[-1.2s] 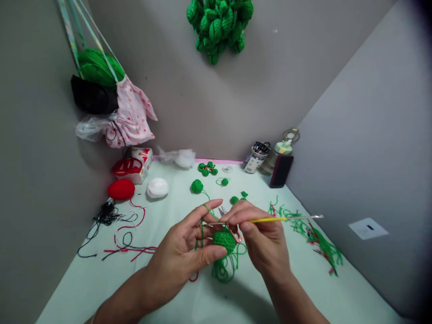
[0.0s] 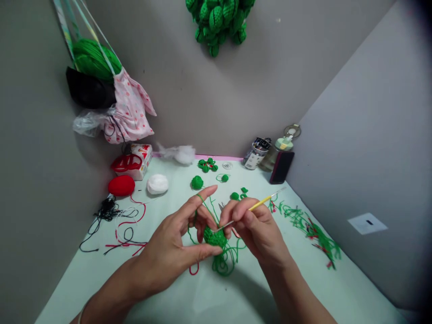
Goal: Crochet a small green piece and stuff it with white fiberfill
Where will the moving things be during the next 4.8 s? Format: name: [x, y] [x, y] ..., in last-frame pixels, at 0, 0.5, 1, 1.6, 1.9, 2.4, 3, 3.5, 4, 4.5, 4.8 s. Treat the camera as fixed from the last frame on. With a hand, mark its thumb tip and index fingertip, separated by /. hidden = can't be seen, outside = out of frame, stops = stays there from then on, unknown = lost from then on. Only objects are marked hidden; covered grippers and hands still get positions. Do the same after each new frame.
yellow-handled crochet hook: [255, 206] [259, 203] [264, 208] [259, 204] [255, 217] [263, 210] [266, 211] [250, 287] [291, 253] [261, 200] [253, 260]
small green crochet piece: [215, 238] [215, 242] [213, 240] [213, 239] [212, 233] [214, 229] [211, 232] [210, 218] [217, 230] [209, 227] [213, 221]
left hand: [222, 247]/[217, 186] [220, 251]/[226, 197] [219, 249]/[223, 196] [220, 247]/[222, 195] [218, 243]/[212, 183] [220, 236]/[215, 186] [215, 241]/[219, 194] [216, 221]/[205, 182] [219, 232]/[215, 185] [216, 237]/[215, 190] [221, 225]/[212, 186]
right hand: [245, 211]/[235, 220] [248, 213]/[238, 224] [249, 217]/[237, 229] [245, 211]/[234, 222] [236, 225]/[225, 222] [242, 216]/[234, 214] [240, 221]/[228, 230] [216, 230]/[203, 231] [248, 236]/[235, 233] [244, 202]/[236, 215] [222, 230]/[213, 218]

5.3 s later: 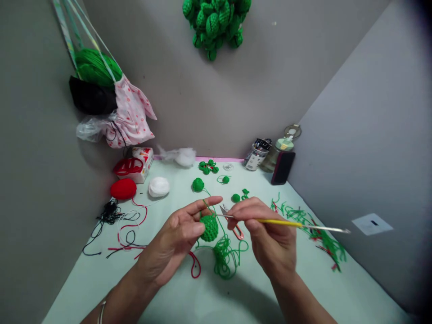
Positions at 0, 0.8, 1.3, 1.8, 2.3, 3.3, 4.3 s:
yellow-handled crochet hook: [277, 222] [262, 204] [264, 214] [245, 218] [258, 227] [269, 232] [266, 217]
small green crochet piece: [209, 228] [210, 233] [220, 235] [211, 226] [216, 232] [212, 226] [211, 234]
left hand: [209, 221]/[220, 198] [211, 227]/[224, 201] [226, 239]/[221, 195] [223, 234]/[215, 198] [230, 241]/[216, 190] [222, 232]/[216, 192] [220, 242]/[222, 206]
right hand: [246, 220]/[236, 219] [248, 203]/[239, 210] [240, 217]/[230, 219] [223, 219]/[215, 215] [222, 222]/[216, 219] [234, 226]/[222, 223] [242, 227]/[230, 236]

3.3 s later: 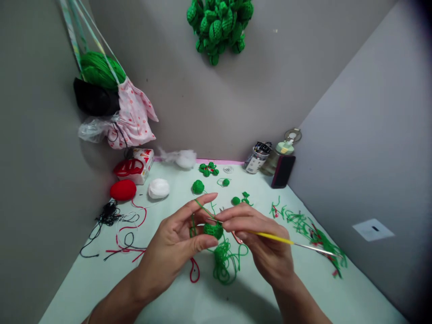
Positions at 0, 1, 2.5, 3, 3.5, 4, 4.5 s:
yellow-handled crochet hook: [271, 238] [268, 222] [246, 299] [242, 287] [288, 248] [263, 215] [241, 278]
small green crochet piece: [213, 230] [211, 238] [214, 227] [213, 223] [216, 233] [207, 240] [215, 228]
left hand: [223, 236]/[217, 195] [221, 247]/[223, 210] [217, 224]/[212, 195] [217, 221]/[209, 193] [219, 235]/[219, 198] [213, 252]/[220, 216] [222, 232]/[222, 201]
right hand: [235, 230]/[224, 227] [243, 231]/[231, 240] [224, 248]/[212, 250] [225, 235]/[209, 232] [243, 234]/[231, 233] [242, 222]/[234, 226] [223, 234]/[211, 230]

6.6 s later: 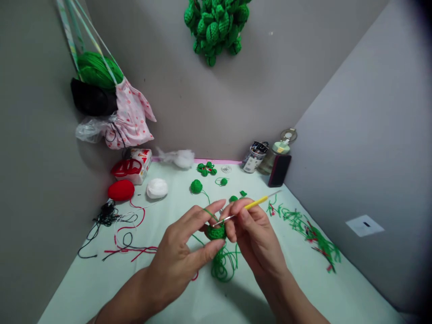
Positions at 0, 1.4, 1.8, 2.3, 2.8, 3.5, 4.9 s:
yellow-handled crochet hook: [252, 204] [238, 283] [278, 246] [260, 211] [274, 239] [261, 238] [265, 230]
small green crochet piece: [215, 232] [212, 222] [210, 227] [208, 223] [216, 227] [217, 235] [207, 227]
left hand: [220, 239]/[230, 207] [214, 217]/[213, 194] [218, 227]/[216, 197] [215, 231]/[214, 199] [216, 224]/[220, 198] [224, 240]/[221, 201] [222, 232]/[219, 205]
right hand: [239, 208]/[233, 215] [216, 242]/[209, 237] [235, 230]/[226, 226] [241, 214]/[233, 218] [237, 224]/[227, 221] [226, 225]/[216, 223] [233, 229]/[220, 231]

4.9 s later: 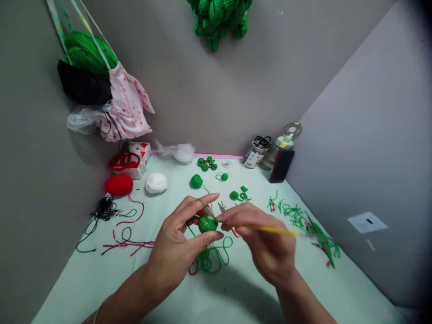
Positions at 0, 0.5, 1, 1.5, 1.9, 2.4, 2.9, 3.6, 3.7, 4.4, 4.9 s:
yellow-handled crochet hook: [271, 229] [262, 290] [282, 226] [236, 273] [280, 227] [263, 201] [262, 207] [259, 203] [260, 200] [277, 229] [241, 291]
small green crochet piece: [208, 224] [217, 228] [207, 225] [214, 225] [210, 224] [211, 227] [215, 231] [215, 227] [215, 226] [213, 225] [218, 228]
left hand: [224, 230]/[221, 201] [221, 226]/[223, 195] [214, 230]/[216, 193] [222, 227]/[222, 192] [210, 218]/[220, 193] [213, 223]/[224, 202] [230, 244]/[220, 192] [225, 236]/[221, 197] [225, 235]/[223, 198] [225, 232]/[221, 198] [224, 222]/[222, 198]
right hand: [236, 227]/[222, 230] [225, 243]/[217, 240] [247, 225]/[238, 222] [220, 231]/[213, 224] [240, 220]/[236, 218] [249, 207]/[242, 211] [237, 212]/[232, 212] [243, 205]/[237, 210] [246, 204]/[238, 210] [239, 229]/[227, 232] [218, 242]/[208, 247]

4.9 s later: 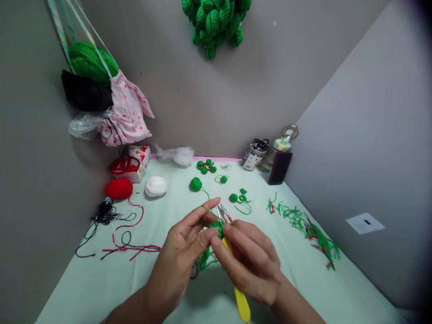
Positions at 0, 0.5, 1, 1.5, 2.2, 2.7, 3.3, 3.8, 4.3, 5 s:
yellow-handled crochet hook: [238, 293] [286, 256] [262, 237] [274, 236] [255, 228] [283, 230] [277, 237] [269, 238] [272, 236] [276, 262]
small green crochet piece: [216, 230] [206, 229] [213, 221] [211, 223] [218, 235] [268, 259] [264, 252] [257, 256] [257, 247] [240, 246]
loose tangle of green yarn: [206, 257] [206, 257] [206, 257] [206, 257] [206, 235] [171, 254] [162, 216] [161, 218] [169, 235] [183, 262]
left hand: [221, 225]/[220, 200] [215, 230]/[214, 195] [217, 225]/[213, 195] [211, 220]/[215, 195] [224, 239]/[220, 203] [136, 211]/[145, 213] [188, 217]/[181, 213] [223, 205]/[210, 224] unknown
right hand: [216, 245]/[206, 249] [240, 237]/[230, 233] [225, 221]/[216, 218] [236, 223]/[227, 221] [223, 226]/[215, 225] [277, 241]/[270, 243] [270, 237]/[263, 238] [261, 240]/[254, 243] [262, 233]/[256, 234] [246, 242]/[245, 236]

